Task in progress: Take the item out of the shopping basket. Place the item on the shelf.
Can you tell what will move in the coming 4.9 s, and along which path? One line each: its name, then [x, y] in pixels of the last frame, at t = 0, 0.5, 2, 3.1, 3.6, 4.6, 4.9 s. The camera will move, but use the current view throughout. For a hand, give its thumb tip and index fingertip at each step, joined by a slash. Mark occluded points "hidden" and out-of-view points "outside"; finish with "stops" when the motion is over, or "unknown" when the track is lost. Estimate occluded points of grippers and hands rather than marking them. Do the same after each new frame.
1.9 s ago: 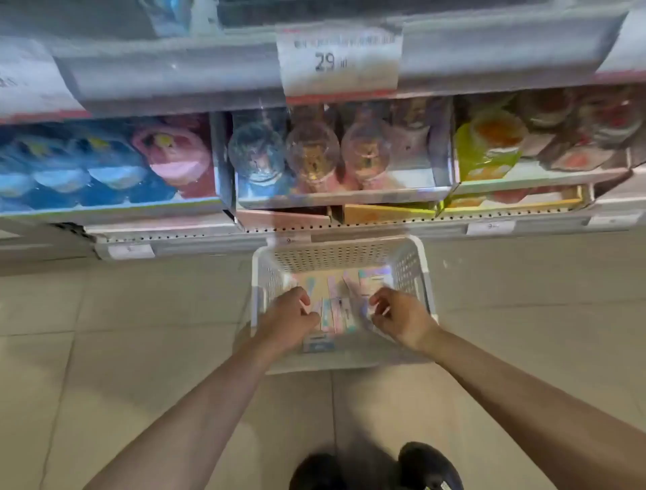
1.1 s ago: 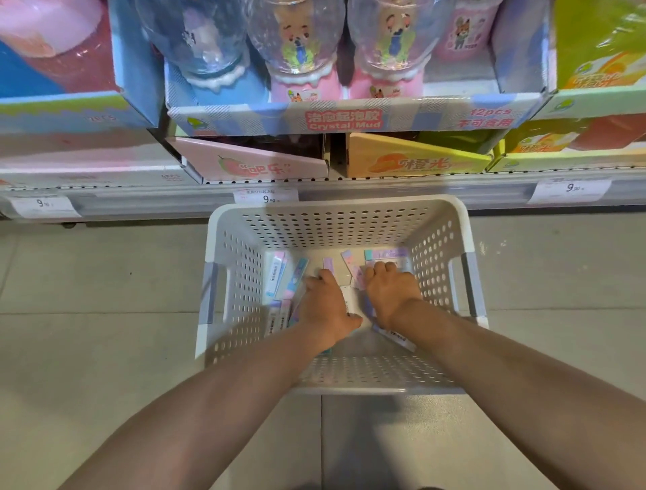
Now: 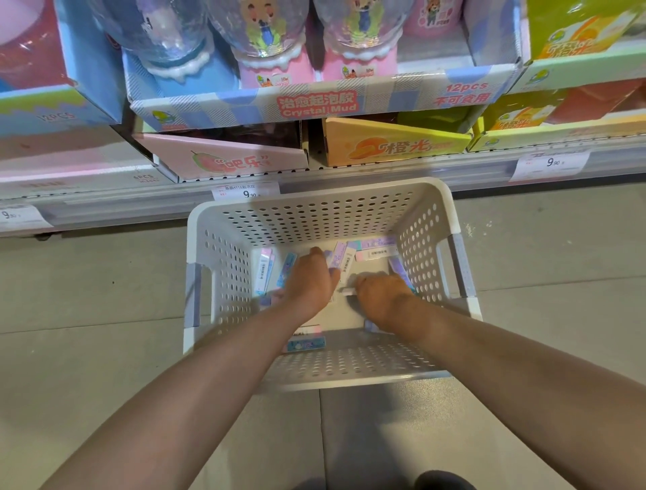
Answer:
bunch of slim pastel refill cases: [315, 275] [341, 258] hidden hidden hidden hidden hidden
left hand: [336, 266]/[323, 253] [354, 273]/[331, 254] unknown
right hand: [358, 299]/[358, 282] [380, 318]/[373, 306] unknown

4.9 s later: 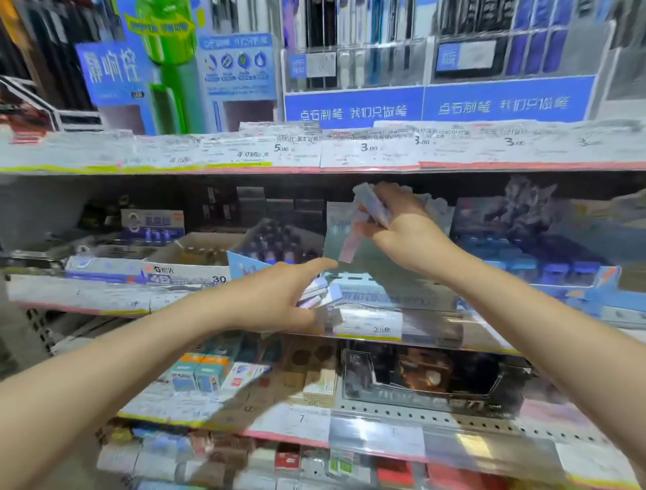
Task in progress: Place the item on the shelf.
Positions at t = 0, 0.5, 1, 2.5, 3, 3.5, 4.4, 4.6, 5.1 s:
bunch of slim pastel refill cases: [319, 294] [314, 294] [309, 293] [301, 236] [292, 247] [317, 308] [314, 296] [316, 257] [325, 250]
slim blue and pink refill case: [369, 202] [349, 208] [340, 212] [344, 266] [336, 237] [345, 237] [339, 244] hidden hidden
slim pink and lilac refill case: hidden hidden hidden [359, 255] [379, 213] [366, 214] [369, 215] [377, 241] [351, 234]
slim pink and lilac refill case: [353, 238] [343, 239] [340, 244] [407, 289] [390, 271] hidden hidden [382, 263] [361, 265]
right hand: [357, 223]/[363, 212] [343, 219]/[354, 214] [335, 225]/[337, 223] [341, 286]/[334, 293] [342, 219]/[348, 220] [338, 226]/[346, 214] [342, 212]/[352, 232] [357, 189]/[370, 217] [334, 178]/[333, 210]

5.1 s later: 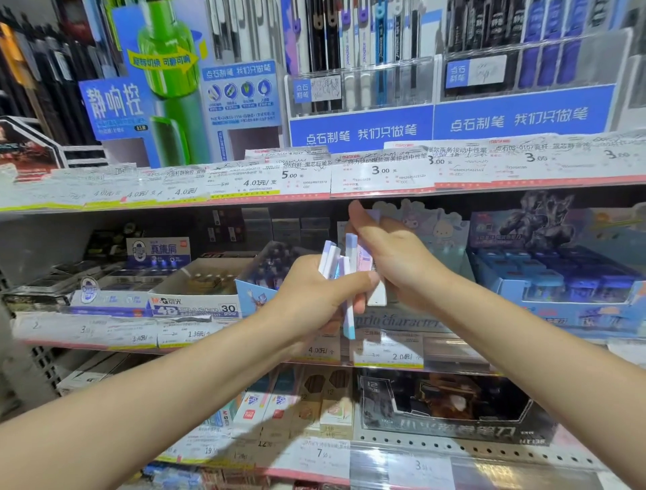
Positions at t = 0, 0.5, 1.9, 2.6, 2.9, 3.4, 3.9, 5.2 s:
bunch of slim pastel refill cases: [339, 278] [325, 276] [328, 325] [319, 319] [308, 284] [319, 282] [317, 299] [321, 331]
slim pink and lilac refill case: [364, 259] [350, 258] [348, 274] [349, 277] hidden hidden hidden hidden
slim pink and lilac refill case: [378, 291] [392, 274] [360, 248] [365, 252] [384, 273] [349, 255] [365, 258] [347, 276]
left hand: [375, 274]/[367, 292] [352, 279]/[341, 288] [325, 337]/[352, 298] [328, 342]/[349, 310] [343, 289]/[340, 297] [358, 283]/[359, 270] [330, 307]/[323, 305] [319, 347]/[351, 294]
right hand: [344, 201]/[345, 234] [339, 229]/[349, 237] [330, 258]/[344, 263] [336, 257]/[344, 261] [354, 206]/[352, 243] [353, 217]/[326, 232] [361, 236]/[352, 224] [368, 258]/[337, 257]

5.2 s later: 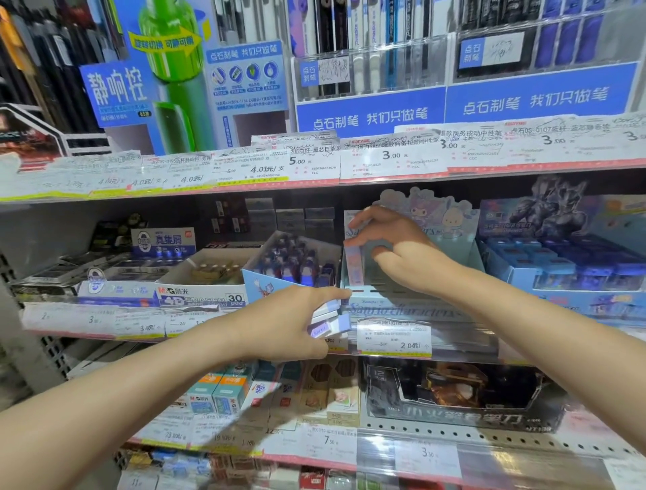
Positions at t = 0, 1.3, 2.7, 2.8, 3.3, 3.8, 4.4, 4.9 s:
bunch of slim pastel refill cases: [329, 320] [317, 286] [305, 310] [305, 309] [319, 287] [323, 290] [301, 257] [336, 274]
slim pink and lilac refill case: hidden [340, 267] [356, 278] [357, 278] [359, 266] stops
slim blue and pink refill case: hidden hidden hidden hidden hidden [341, 270] [360, 249] [399, 231]
left hand: [327, 336]/[359, 283] [364, 264]/[350, 285] [318, 330]/[360, 293] [316, 333]/[358, 294] [364, 308]/[366, 297] [345, 300]/[355, 295] [335, 242]/[335, 259] [344, 280]/[335, 293]
right hand: [376, 247]/[344, 246] [337, 233]/[337, 235] [350, 257]/[354, 270] [352, 253]/[354, 268] [338, 252]/[342, 258] [337, 269]/[330, 272] [378, 251]/[376, 242] [394, 243]/[385, 199]

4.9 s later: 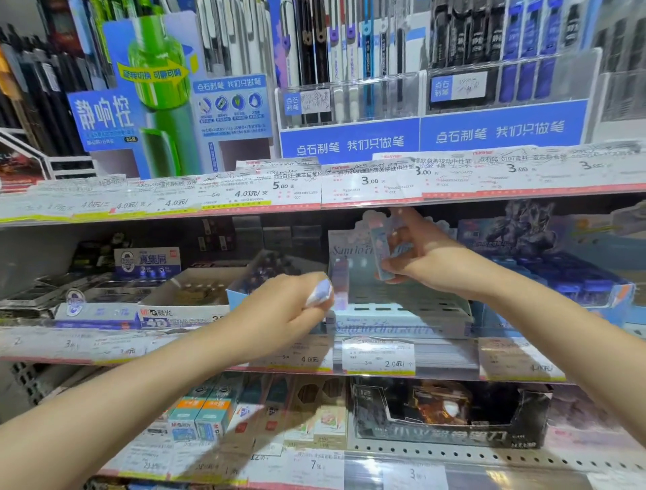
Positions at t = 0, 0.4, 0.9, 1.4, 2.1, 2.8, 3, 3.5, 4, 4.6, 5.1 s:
bunch of slim pastel refill cases: [319, 294] [330, 338] [327, 340] [326, 337] [311, 289] [289, 286] [285, 260] [300, 258] [341, 329] [338, 329] [338, 310]
slim blue and pink refill case: [381, 251] [365, 256] [362, 269] [360, 273] hidden hidden hidden hidden hidden hidden hidden
slim lilac and teal refill case: hidden hidden hidden hidden hidden [338, 259] [326, 282] [338, 291] [364, 259] [359, 271] [360, 277]
left hand: [327, 299]/[318, 312] [324, 334]/[363, 292] [322, 336]/[361, 294] [320, 339]/[362, 299] [348, 262]/[366, 283] [306, 249]/[327, 276] [330, 259]/[338, 273] [339, 259]/[331, 286] [314, 331]/[332, 319] [317, 342]/[325, 331] [338, 311]/[345, 312]
right hand: [376, 261]/[367, 219] [363, 251]/[351, 231] [362, 263]/[349, 250] [381, 270]/[346, 251] [335, 268]/[328, 274] [357, 269]/[355, 270] [343, 312]/[338, 306] [332, 290]/[328, 249] [362, 258]/[354, 232] [359, 272]/[348, 251] [363, 265]/[348, 258]

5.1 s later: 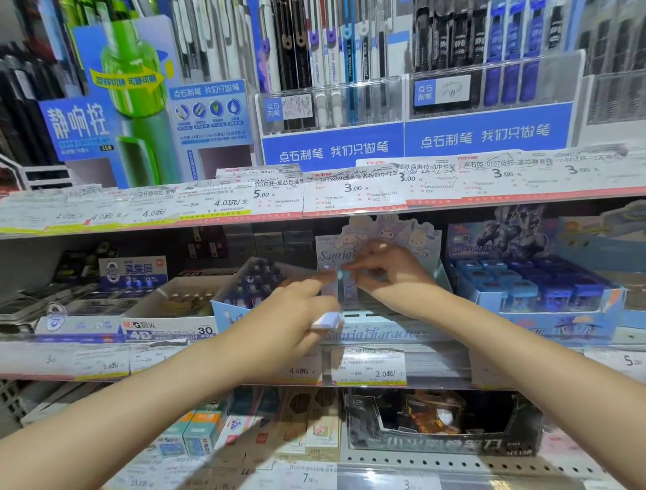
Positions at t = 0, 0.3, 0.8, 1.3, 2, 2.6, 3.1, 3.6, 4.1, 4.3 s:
bunch of slim pastel refill cases: [326, 320] [325, 293] hidden hidden hidden hidden hidden hidden hidden hidden
slim lilac and teal refill case: hidden hidden [340, 301] [345, 282] [358, 269] [351, 279] [350, 287] hidden hidden hidden
slim pink and lilac refill case: hidden hidden [310, 312] [286, 288] [304, 290] [312, 300] [308, 289] [297, 297] [348, 272] [360, 275]
left hand: [325, 321]/[334, 321] [359, 285]/[337, 328] [343, 303]/[369, 305] [332, 295]/[345, 309] [293, 294]/[314, 282] [293, 300]/[333, 273] [300, 287]/[333, 273] [310, 276]/[320, 300] [296, 268]/[316, 282] [316, 312]/[315, 306]
right hand: [352, 272]/[337, 265] [358, 255]/[343, 245] [338, 280]/[335, 274] [349, 277]/[349, 275] [360, 273]/[344, 223] [348, 282]/[336, 251] [351, 265]/[339, 265] [310, 251]/[299, 256] [355, 258]/[346, 240] [360, 259]/[352, 247]

